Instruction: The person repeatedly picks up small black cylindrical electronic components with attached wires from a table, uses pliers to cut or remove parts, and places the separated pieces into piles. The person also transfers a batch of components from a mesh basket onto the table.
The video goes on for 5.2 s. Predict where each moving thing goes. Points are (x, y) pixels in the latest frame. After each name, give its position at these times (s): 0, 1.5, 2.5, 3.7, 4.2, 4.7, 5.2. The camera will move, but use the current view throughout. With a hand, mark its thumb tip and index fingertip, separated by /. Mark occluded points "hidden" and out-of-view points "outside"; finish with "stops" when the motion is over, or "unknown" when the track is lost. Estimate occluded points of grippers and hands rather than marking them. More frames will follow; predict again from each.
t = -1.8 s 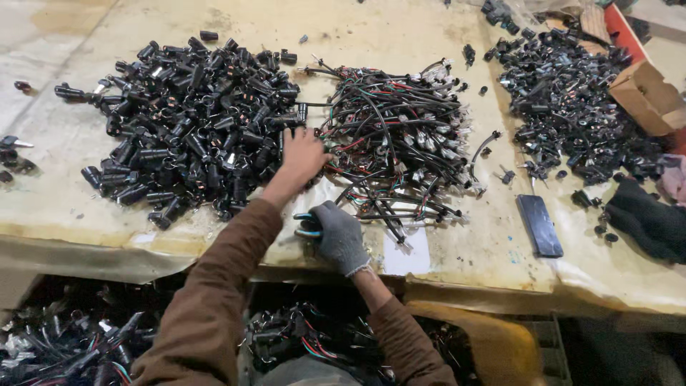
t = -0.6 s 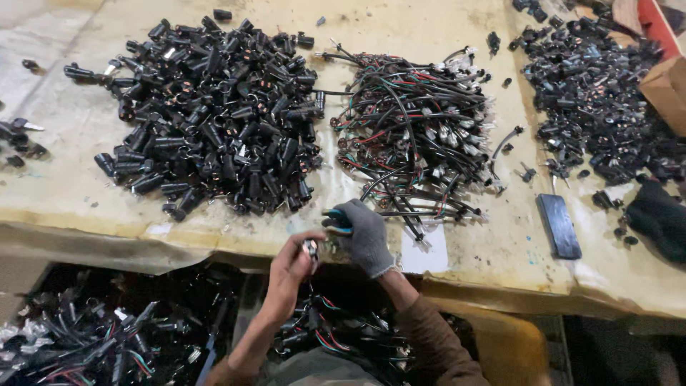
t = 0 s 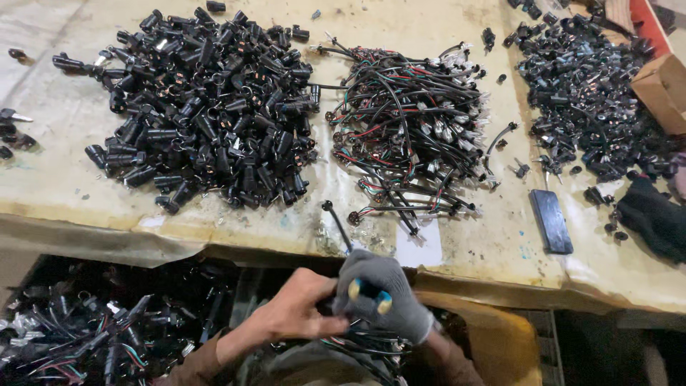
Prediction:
blue-handled pliers: (367, 295) (362, 241) (401, 231) (429, 334) (400, 357) (394, 343) (398, 327)
black lock cylinder: hidden hidden (327, 233) (356, 355) hidden hidden hidden
black wire harness: hidden (381, 205) (390, 202) (360, 277) hidden hidden hidden
bunch of wired lock switches: (359, 345) (359, 345) (359, 345) (359, 345) (349, 325) (365, 325) (372, 317)
left hand: (340, 330)/(332, 308) (316, 308)/(316, 287) (339, 243)/(344, 227) (374, 368)/(372, 348) (308, 352)/(333, 317) (357, 352)/(380, 291) (364, 336)/(365, 310)
right hand: (338, 301)/(342, 294) (354, 234)/(358, 224) (381, 223)/(392, 218) (428, 330)/(402, 333) (386, 374)/(403, 355) (381, 349)/(399, 338) (390, 330)/(407, 321)

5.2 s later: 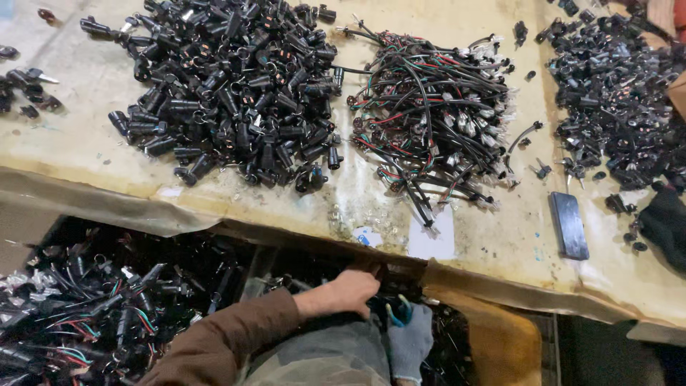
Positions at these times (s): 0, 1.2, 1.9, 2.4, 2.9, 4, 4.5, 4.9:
blue-handled pliers: (399, 312) (445, 204) (420, 218) (382, 183) (415, 203) (471, 146) (452, 141) (367, 193)
bunch of wired lock switches: (375, 300) outside hidden hidden hidden hidden hidden hidden
black lock cylinder: hidden hidden (305, 177) (305, 177) (316, 150) (315, 158) (314, 159) (330, 148)
black wire harness: hidden hidden hidden hidden hidden (413, 144) (348, 154) (418, 174)
left hand: (364, 318)/(367, 293) outside unknown
right hand: (391, 315)/(408, 308) (428, 196)/(445, 197) (405, 213)/(421, 200) (386, 182)/(389, 173) (407, 209)/(416, 192) (480, 129)/(460, 126) (452, 116)/(443, 116) (368, 204)/(370, 184)

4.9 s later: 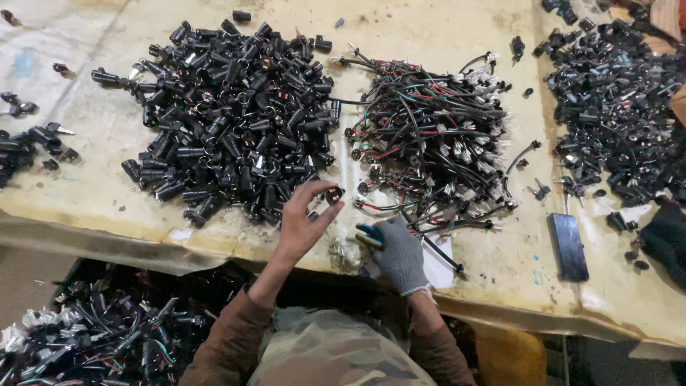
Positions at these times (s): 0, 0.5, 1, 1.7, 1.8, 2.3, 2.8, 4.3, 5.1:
blue-handled pliers: (370, 237) (365, 233) (376, 287) (370, 290) (370, 295) (369, 290) (429, 318) (353, 239) (366, 290)
black lock cylinder: (332, 195) (339, 246) (347, 292) (343, 296) (342, 306) (335, 302) (353, 332) hidden hidden
black wire harness: (420, 218) (417, 213) (354, 201) (362, 248) (360, 245) (348, 243) (381, 265) hidden hidden
black lock cylinder: hidden hidden hidden hidden hidden hidden hidden (320, 186) (338, 301)
black wire harness: hidden hidden hidden hidden hidden hidden hidden (411, 221) (335, 225)
left hand: (338, 207)/(330, 188) (337, 236)/(349, 243) (358, 309)/(357, 291) (354, 307)/(347, 295) (349, 320)/(346, 304) (345, 315)/(329, 301) (369, 351)/(372, 329) (328, 193)/(321, 176) (349, 318)/(346, 299)
right hand: (372, 248)/(373, 228) (368, 239)/(373, 224) (365, 299)/(361, 280) (352, 297)/(358, 279) (348, 309)/(352, 291) (346, 298)/(349, 294) (419, 326)/(398, 332) (357, 251)/(357, 228) (349, 294)/(343, 281)

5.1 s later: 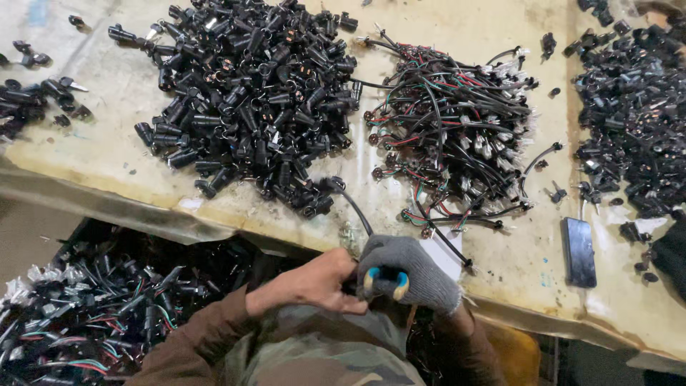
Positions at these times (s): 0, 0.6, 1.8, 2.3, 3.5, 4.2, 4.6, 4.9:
blue-handled pliers: (385, 280) (380, 272) (488, 210) (372, 237) (427, 285) (470, 317) (464, 301) (455, 302)
black wire harness: (357, 210) (356, 215) (354, 291) hidden hidden hidden hidden hidden
black lock cylinder: hidden hidden (324, 211) (336, 214) (357, 282) (371, 325) (370, 324) (372, 319)
black wire harness: hidden hidden hidden (425, 190) (358, 222) (388, 259) stops
left hand: (361, 304)/(359, 285) (361, 292)/(359, 276) (312, 294)/(316, 278) (346, 228)/(340, 209) (368, 297)/(367, 281) (384, 342)/(393, 311) (385, 336)/(386, 314) (383, 327)/(389, 306)
right hand: (367, 282)/(363, 267) (363, 264)/(376, 258) (466, 193)/(472, 196) (370, 248)/(379, 229) (401, 299)/(403, 281) (480, 335)/(442, 334) (486, 314)/(450, 320) (484, 306)/(445, 311)

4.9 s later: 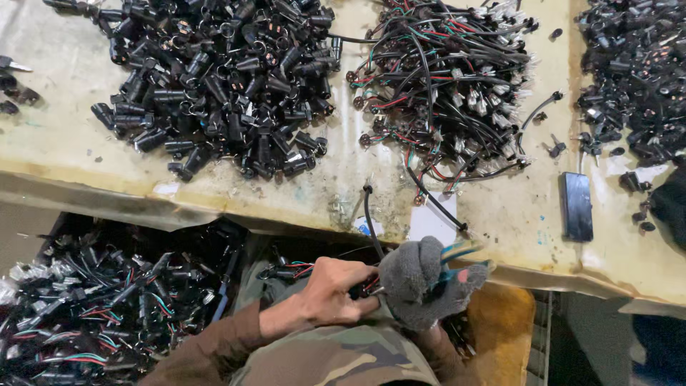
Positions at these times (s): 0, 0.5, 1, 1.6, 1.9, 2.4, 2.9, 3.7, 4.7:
blue-handled pliers: (442, 268) (444, 250) (417, 260) (459, 179) (397, 188) (368, 192) (372, 198) (382, 249) (375, 214)
black lock cylinder: (361, 288) (362, 289) (350, 273) (290, 272) hidden hidden hidden hidden hidden
black wire harness: (371, 225) (367, 221) (369, 202) (340, 261) hidden hidden hidden hidden hidden
black lock cylinder: hidden hidden hidden hidden (309, 144) (305, 133) (340, 215) (342, 254) (311, 299)
black wire harness: hidden hidden hidden hidden hidden (430, 165) (428, 172) (347, 193) (353, 261)
left hand: (372, 297)/(377, 275) (373, 301)/(369, 287) (365, 285)/(366, 270) (289, 291)/(298, 268) (297, 160)/(309, 135) (315, 148)/(305, 126) (364, 228)/(346, 206) (354, 267)/(347, 252) (313, 314)/(321, 296)
right hand: (472, 270)/(432, 278) (452, 244)/(424, 266) (403, 258)/(387, 266) (458, 184)/(463, 167) (378, 196)/(397, 185) (363, 206)/(375, 190) (370, 201)/(378, 184) (351, 243)/(360, 237) (370, 218)/(378, 208)

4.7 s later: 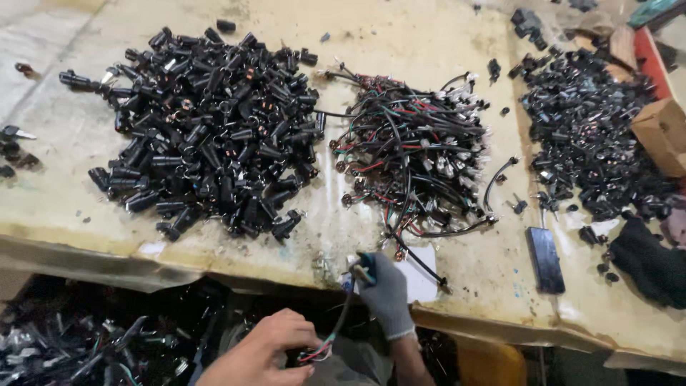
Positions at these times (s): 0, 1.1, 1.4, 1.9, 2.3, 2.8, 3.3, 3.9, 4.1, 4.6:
blue-handled pliers: (362, 268) (387, 174) (393, 210) (395, 216) (399, 213) (403, 215) (400, 215) (410, 215) (359, 248) (433, 215)
black lock cylinder: hidden hidden hidden hidden hidden hidden hidden hidden (290, 218) (298, 202)
left hand: (302, 371)/(311, 351) (282, 336)/(297, 327) (272, 346)/(292, 322) (345, 163)/(347, 142) (329, 155)/(333, 137) (335, 201)/(337, 184) (315, 334)/(324, 316) (306, 342)/(326, 319) (314, 265)/(320, 243) (309, 220)/(306, 197)
right hand: (358, 272)/(365, 262) (382, 183)/(396, 172) (382, 212)/(401, 204) (390, 211)/(405, 208) (392, 209)/(409, 206) (395, 211)/(410, 208) (393, 209)/(409, 207) (398, 214)/(409, 200) (363, 255)/(366, 241) (420, 199)/(418, 205)

